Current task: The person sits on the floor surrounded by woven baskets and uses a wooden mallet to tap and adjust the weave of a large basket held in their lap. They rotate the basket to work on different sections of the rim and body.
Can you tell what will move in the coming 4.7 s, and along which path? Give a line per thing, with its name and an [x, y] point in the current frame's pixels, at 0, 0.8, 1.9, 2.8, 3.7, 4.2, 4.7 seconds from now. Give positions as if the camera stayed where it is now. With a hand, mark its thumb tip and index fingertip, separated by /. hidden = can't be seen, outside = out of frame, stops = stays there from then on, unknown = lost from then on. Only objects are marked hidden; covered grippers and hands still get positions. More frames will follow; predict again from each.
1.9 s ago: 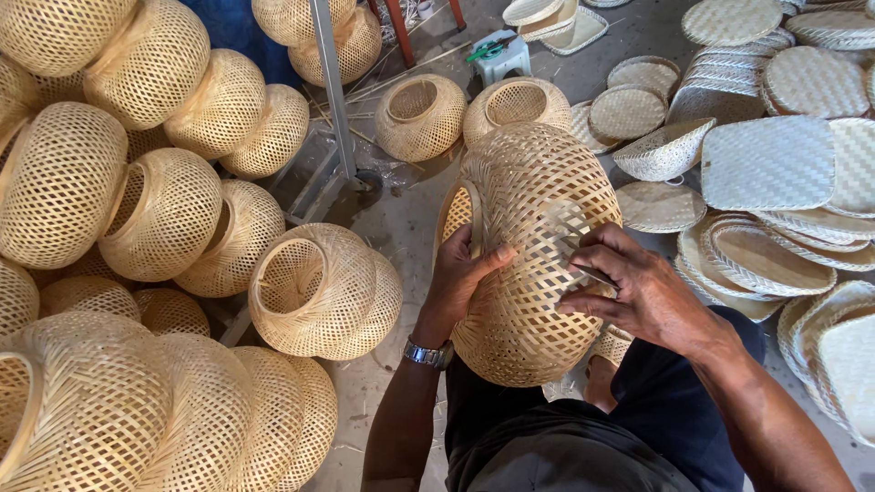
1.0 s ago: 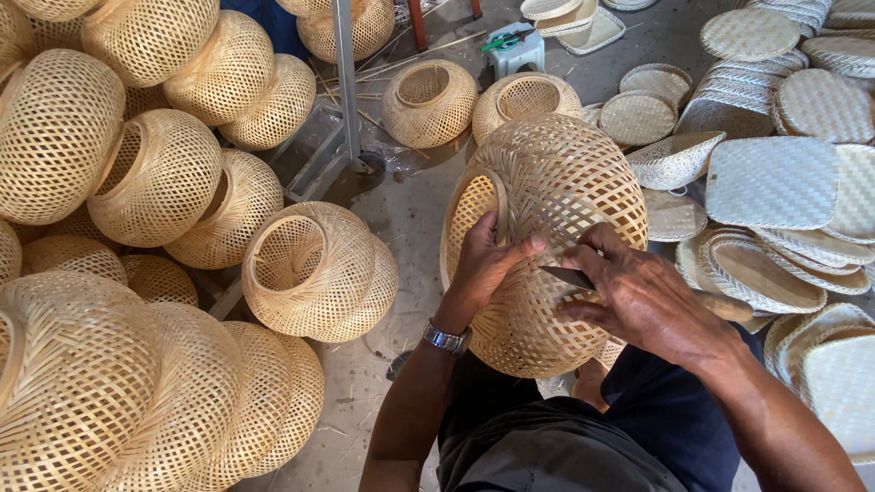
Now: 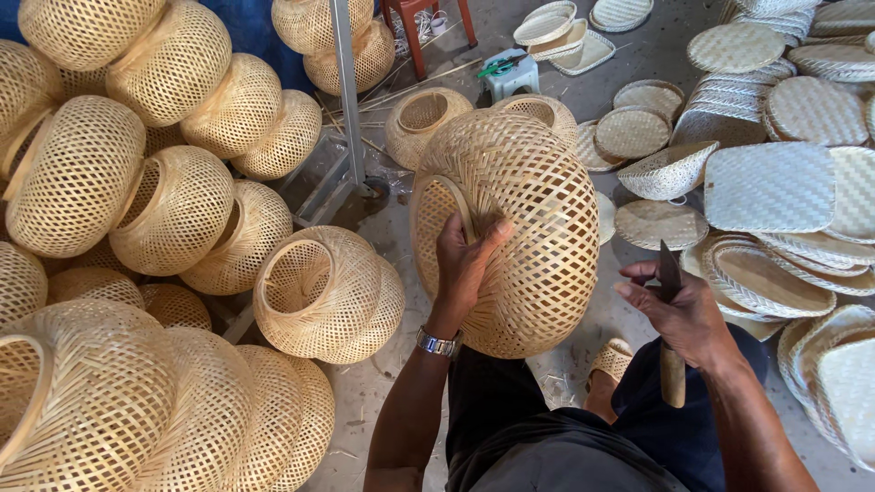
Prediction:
large round woven bamboo basket: [505, 232] [509, 223] [514, 242] [529, 235] [543, 241] [534, 242] [532, 251]
knife with wooden handle: [671, 321] [633, 285] [581, 301] [674, 274] [626, 290] [623, 287] [606, 295]
left hand: [505, 224]/[492, 212] [526, 245]/[503, 225] [536, 243]/[516, 227] [510, 252]/[500, 225] [501, 262]/[498, 228] [510, 264]/[504, 229] [521, 265]/[511, 233]
right hand: [624, 290]/[626, 276] [582, 315]/[584, 266] [554, 323]/[549, 276] [613, 299]/[623, 249] [585, 326]/[581, 271] [586, 322]/[582, 268] [572, 326]/[569, 280]

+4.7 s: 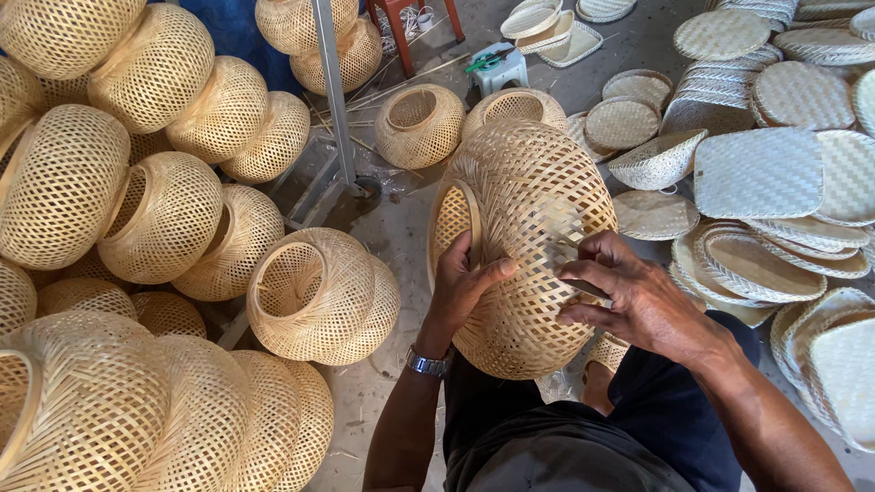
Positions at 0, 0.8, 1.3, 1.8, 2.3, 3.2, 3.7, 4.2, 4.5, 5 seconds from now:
large round woven bamboo basket: [522, 249] [499, 245] [492, 242] [484, 236] [482, 236] [483, 223] [483, 229] [491, 237] [505, 247] [510, 249]
knife with wooden handle: [596, 291] [581, 292] [593, 289] [567, 295] [583, 298] [615, 296] [622, 294] [613, 273] [601, 277] [599, 288]
left hand: [512, 263]/[501, 232] [526, 257]/[501, 241] [522, 254]/[496, 234] [526, 250]/[498, 229] [514, 248]/[491, 230] [503, 258]/[476, 233] [458, 265]/[445, 239] [443, 275]/[444, 241] [438, 279]/[449, 243] [435, 286]/[452, 244]
right hand: [564, 323]/[559, 277] [552, 324]/[549, 279] [554, 320]/[550, 276] [540, 321]/[535, 279] [542, 313]/[541, 271] [577, 289]/[576, 269] [581, 283]/[585, 267] [563, 305]/[564, 254] [554, 318]/[548, 258] [555, 332]/[551, 267]

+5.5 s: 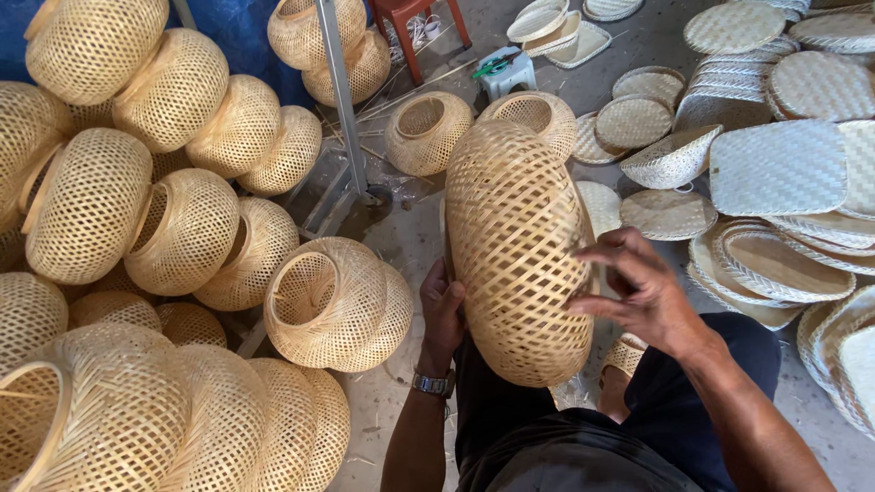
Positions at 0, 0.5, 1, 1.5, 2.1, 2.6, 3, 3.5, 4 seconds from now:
large round woven bamboo basket: [518, 253] [506, 251] [501, 258] stops
knife with wooden handle: [621, 282] [634, 292] [590, 298] [582, 296] [583, 293] [576, 307] [589, 300] [583, 302] [603, 311]
left hand: [455, 286]/[466, 253] [475, 272]/[471, 257] [484, 271]/[478, 256] [483, 271]/[479, 254] [506, 277]/[489, 260] [504, 275]/[491, 261] [502, 273]/[490, 261] [508, 272]/[496, 261] [512, 272]/[495, 263]
right hand: [574, 314]/[575, 260] [589, 293]/[584, 274] [555, 324]/[543, 283] [549, 324]/[536, 286] [559, 295]/[556, 267] [557, 302]/[555, 274] [556, 291]/[555, 271] [554, 300]/[557, 271] [548, 307]/[554, 273]

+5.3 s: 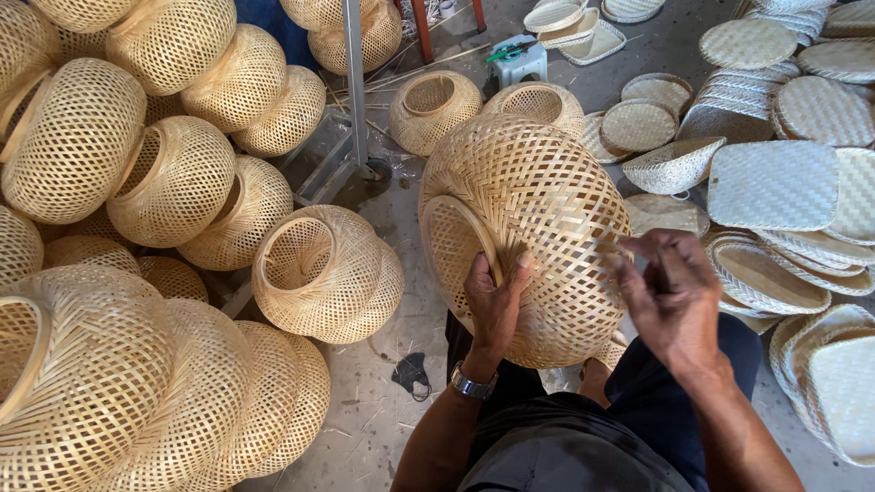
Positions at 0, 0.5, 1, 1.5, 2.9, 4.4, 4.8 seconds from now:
knife with wooden handle: [656, 276] [623, 304] [603, 300] [599, 294] [630, 320] [658, 332] [657, 316]
left hand: [523, 256]/[518, 258] [531, 257]/[526, 258] [537, 260]/[530, 256] [531, 260]/[527, 255] [515, 251]/[512, 242] [515, 250]/[508, 240] [502, 240]/[498, 230]
right hand: [612, 264]/[617, 253] [590, 299]/[592, 274] [574, 303]/[578, 271] [572, 292]/[573, 266] [591, 309]/[588, 291] [620, 299]/[620, 284] [603, 311]/[605, 289]

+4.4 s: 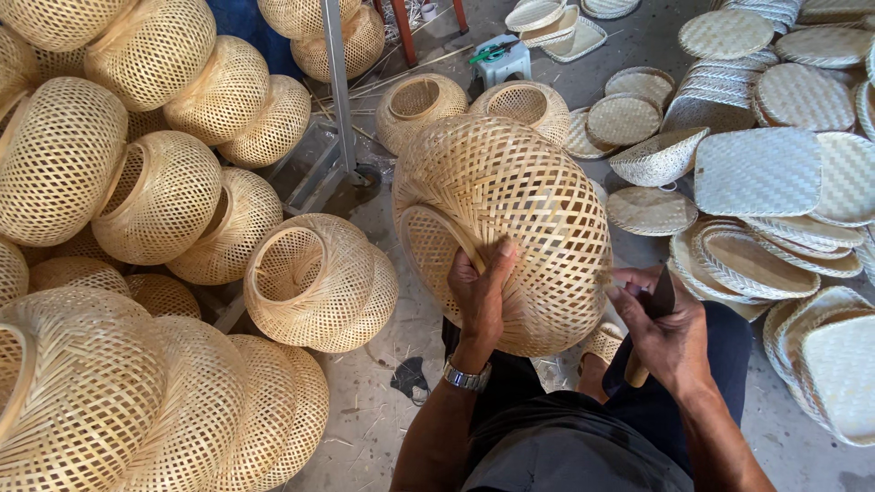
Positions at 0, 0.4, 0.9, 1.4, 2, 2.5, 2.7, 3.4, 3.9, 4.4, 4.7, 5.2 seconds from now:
large round woven bamboo basket: [502, 234] [503, 229] [496, 211] [495, 210] [484, 214] [488, 216] [486, 219] [484, 231] [487, 243] [509, 223] [512, 218] [530, 208]
knife with wooden handle: [651, 325] [649, 309] [583, 350] [576, 347] [584, 347] [583, 350] [579, 354] [636, 297] [588, 278] [609, 311] [609, 303] [630, 292]
left hand: [506, 248]/[499, 238] [493, 239]/[489, 229] [492, 245]/[485, 230] [486, 246]/[484, 237] [489, 263]/[477, 245] [482, 267]/[477, 262] [482, 269]/[475, 256] [456, 277]/[456, 256] [422, 270]/[440, 245] [474, 230]/[474, 216] [486, 232]/[481, 213] [501, 224]/[493, 205]
right hand: [612, 293]/[612, 278] [596, 306]/[597, 284] [533, 344]/[551, 256] [527, 342]/[541, 258] [537, 337]/[559, 245] [546, 331]/[555, 249] [546, 335]/[550, 253] [577, 276]/[596, 229] [539, 320]/[579, 226] [560, 310]/[576, 278] [559, 302]/[579, 271] [586, 289]/[590, 269]

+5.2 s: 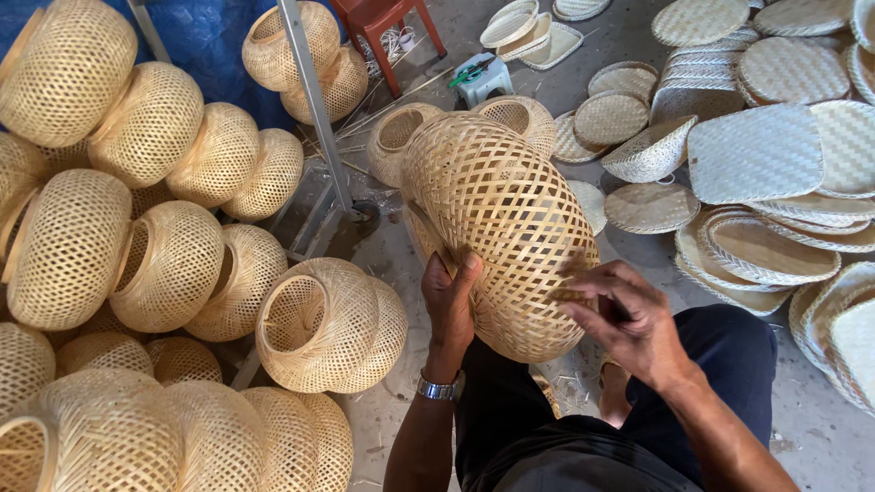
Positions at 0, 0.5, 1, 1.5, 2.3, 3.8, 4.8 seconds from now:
large round woven bamboo basket: [500, 236] [500, 232] [499, 240] [501, 251] [510, 265] [521, 247] [519, 235]
knife with wooden handle: [611, 309] [600, 299] [611, 273] [627, 273] [642, 274] [655, 251] [633, 274]
left hand: [472, 259]/[465, 238] [480, 251]/[472, 237] [500, 251]/[488, 237] [506, 252]/[491, 239] [515, 259]/[500, 250] [486, 256]/[479, 237] [482, 268]/[476, 252]
right hand: [567, 312]/[567, 291] [554, 304]/[566, 278] [587, 286]/[562, 251] [586, 302]/[555, 257] [591, 310]/[561, 268] [609, 275]/[607, 237] [588, 293]/[585, 242]

